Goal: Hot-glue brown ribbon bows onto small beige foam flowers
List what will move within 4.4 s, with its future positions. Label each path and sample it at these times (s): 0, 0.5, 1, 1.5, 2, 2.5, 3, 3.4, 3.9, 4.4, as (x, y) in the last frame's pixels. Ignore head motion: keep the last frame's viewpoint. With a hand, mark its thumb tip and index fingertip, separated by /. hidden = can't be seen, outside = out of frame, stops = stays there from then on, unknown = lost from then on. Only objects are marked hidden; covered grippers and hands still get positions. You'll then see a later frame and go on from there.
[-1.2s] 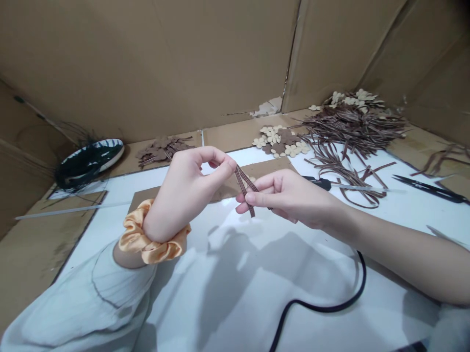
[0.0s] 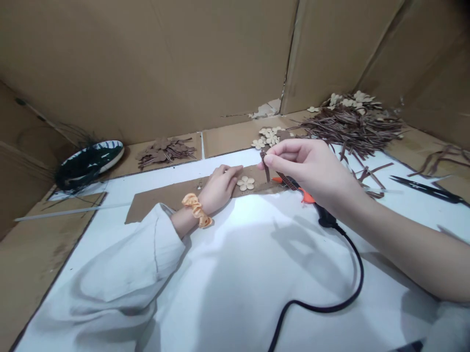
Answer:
brown stitched ribbon: (269, 169) (265, 177) (262, 183) (258, 182) (256, 182) (256, 182) (257, 183) (259, 184) (262, 185) (265, 186)
beige foam flower: (246, 183) (244, 181) (246, 175) (248, 179) (247, 179) (249, 179) (252, 180) (253, 180) (253, 179) (252, 175)
left hand: (235, 176)/(243, 170) (240, 181)/(245, 180) (237, 171)/(242, 166) (246, 179)/(248, 187) (249, 179)/(249, 187) (251, 180)/(254, 187) (252, 181)/(253, 187) (261, 190)/(251, 187) (262, 185)/(252, 190) (259, 181)/(251, 192)
right hand: (265, 162)/(266, 170) (259, 172)/(262, 180) (260, 187)/(263, 193) (259, 184)/(262, 192) (259, 180)/(261, 191) (260, 181)/(263, 191) (262, 181)/(263, 191) (261, 182)/(263, 193) (263, 184)/(264, 194) (260, 184)/(269, 192)

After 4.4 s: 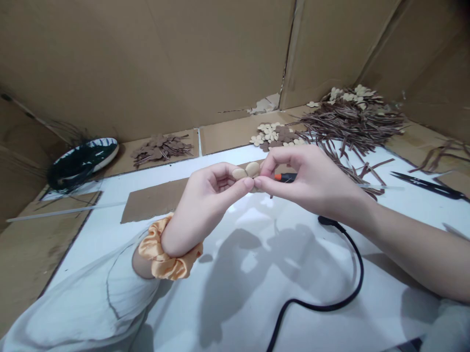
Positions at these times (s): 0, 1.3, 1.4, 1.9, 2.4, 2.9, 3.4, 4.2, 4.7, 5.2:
brown stitched ribbon: (263, 185) (262, 182) (262, 178) (261, 181) (256, 190) (267, 190) (251, 183) (244, 176) (246, 177) (242, 181)
beige foam flower: (248, 175) (246, 176) (248, 174) (245, 176) (240, 176) (248, 173) (233, 168) (221, 160) (222, 161) (227, 169)
left hand: (257, 179)/(249, 191) (254, 182)/(245, 195) (255, 180)/(249, 193) (253, 179)/(247, 191) (246, 180)/(242, 193) (255, 177)/(248, 188) (240, 170)/(229, 184) (223, 159)/(219, 179) (225, 162)/(219, 181) (229, 167)/(226, 184)
right hand: (258, 182)/(267, 191) (251, 190)/(262, 181) (254, 186)/(263, 180) (252, 187)/(259, 181) (250, 186)/(252, 178) (252, 181)/(255, 188) (258, 184)/(263, 198) (262, 170)/(253, 190) (262, 207)/(257, 206) (260, 198)/(265, 212)

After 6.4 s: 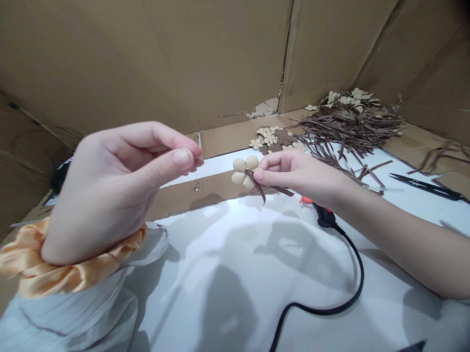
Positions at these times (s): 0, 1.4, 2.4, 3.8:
brown stitched ribbon: (262, 185) hidden (246, 196) (242, 186)
beige foam flower: (245, 172) (242, 179) (229, 178) (221, 170)
left hand: (195, 154)/(199, 156) (246, 178)/(233, 193) (233, 177)/(210, 191) (223, 168)/(210, 182)
right hand: (250, 180)/(256, 189) (254, 187)/(255, 199) (246, 206)/(241, 211) (248, 207)/(245, 199)

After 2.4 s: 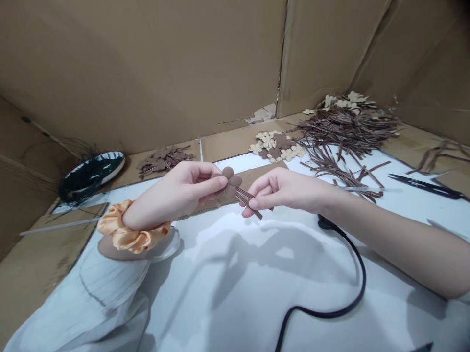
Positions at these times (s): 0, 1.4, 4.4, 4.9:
brown stitched ribbon: (247, 199) (242, 190) hidden hidden
beige foam flower: (229, 183) (222, 175) hidden hidden
black and orange glue gun: (316, 202) (316, 202) (308, 189) (310, 176)
left hand: (233, 182)/(212, 196) (223, 174)/(212, 187) unknown
right hand: (246, 210)/(242, 214) (249, 211)/(246, 203) (308, 196)/(330, 206) (307, 185)/(328, 195)

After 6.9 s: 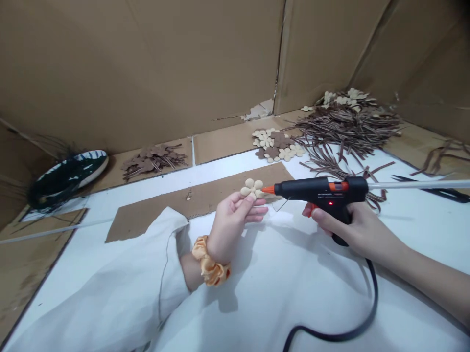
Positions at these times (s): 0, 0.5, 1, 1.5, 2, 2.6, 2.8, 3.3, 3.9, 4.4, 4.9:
black and orange glue gun: (325, 196) (318, 196) (317, 196) (318, 196) (318, 196) (319, 196) (318, 195) (319, 195) (319, 196) (319, 197) (316, 200)
left hand: (256, 195)/(259, 197) (262, 198)/(265, 198) (260, 199)/(263, 205) (261, 198)/(263, 205) (262, 198)/(263, 206) (261, 199)/(261, 208) (262, 198)/(262, 207) (261, 198)/(261, 206) (261, 197)/(261, 206) (260, 197)/(259, 209) (259, 197)/(258, 212)
right hand: (306, 210)/(310, 216) (302, 210)/(315, 223) (302, 210)/(315, 222) (301, 209)/(316, 222) (303, 209)/(318, 223) (303, 208)/(320, 223) (303, 208)/(322, 224) (304, 208)/(320, 224) (303, 208)/(319, 223) (303, 210)/(316, 223) (302, 214)/(322, 229)

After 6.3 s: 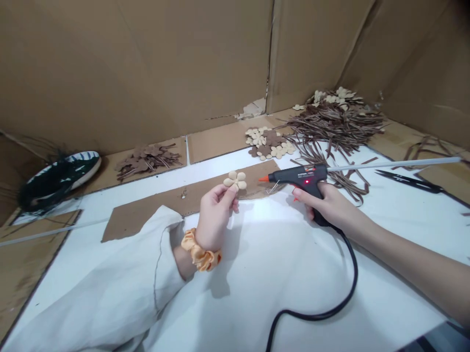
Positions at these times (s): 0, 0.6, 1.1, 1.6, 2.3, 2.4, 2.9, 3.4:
black and orange glue gun: (302, 180) (281, 182) (278, 185) stops
beige foam flower: (235, 181) (221, 184) stops
brown stitched ribbon: hidden hidden hidden hidden (309, 120) (268, 171) (267, 252) (252, 229)
left hand: (237, 187)/(237, 193) (223, 188)/(221, 173) (219, 191)/(223, 178) (221, 191)/(222, 182) (219, 188)/(209, 172) (222, 195)/(211, 175) (232, 228)/(244, 228) (238, 216)/(238, 224)
right hand: (291, 191)/(300, 203) (281, 189)/(299, 199) (282, 188)/(300, 201) (317, 162)/(307, 161) (309, 128)/(307, 130) (276, 162)/(279, 162) (234, 243)/(242, 232) (235, 222)/(246, 218)

